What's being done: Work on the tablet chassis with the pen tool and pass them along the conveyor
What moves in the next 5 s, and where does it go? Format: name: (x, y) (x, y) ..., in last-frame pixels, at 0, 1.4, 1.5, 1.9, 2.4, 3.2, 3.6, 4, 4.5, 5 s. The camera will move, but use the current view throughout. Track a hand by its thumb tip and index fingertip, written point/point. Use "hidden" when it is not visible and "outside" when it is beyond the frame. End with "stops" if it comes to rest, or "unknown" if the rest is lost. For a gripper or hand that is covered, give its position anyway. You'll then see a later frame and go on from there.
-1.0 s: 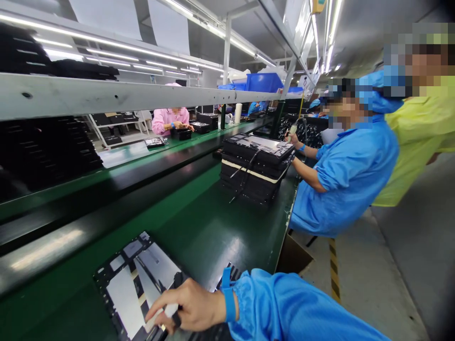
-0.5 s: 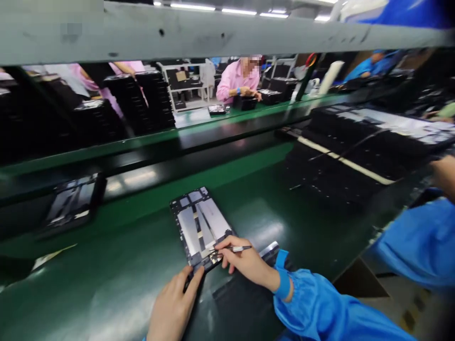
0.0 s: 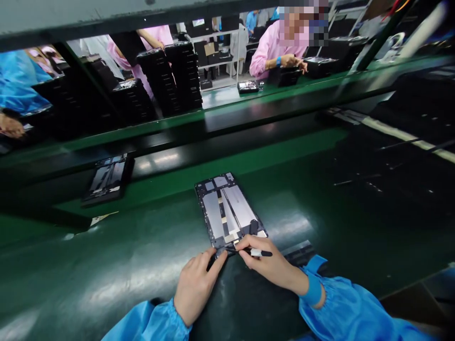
black pen tool with white label: (251, 252) (259, 250) (255, 252) (245, 264) (255, 236) (233, 224) (233, 225) (233, 225) (248, 225) (247, 227)
left hand: (215, 266)/(225, 252) (230, 307)/(241, 298) (229, 307)/(240, 299) (231, 307)/(242, 299) (228, 298)/(236, 287) (217, 267)/(221, 258) (216, 267)/(221, 258) (215, 268)/(226, 257) stops
right hand: (242, 250)/(239, 253) (246, 256)/(249, 260) (243, 263)/(246, 266) (234, 272)/(241, 274) (239, 243)/(246, 244) (223, 233)/(228, 234) (222, 232)/(228, 234) (223, 233)/(228, 235) (238, 230)/(243, 232) (236, 233)/(241, 234)

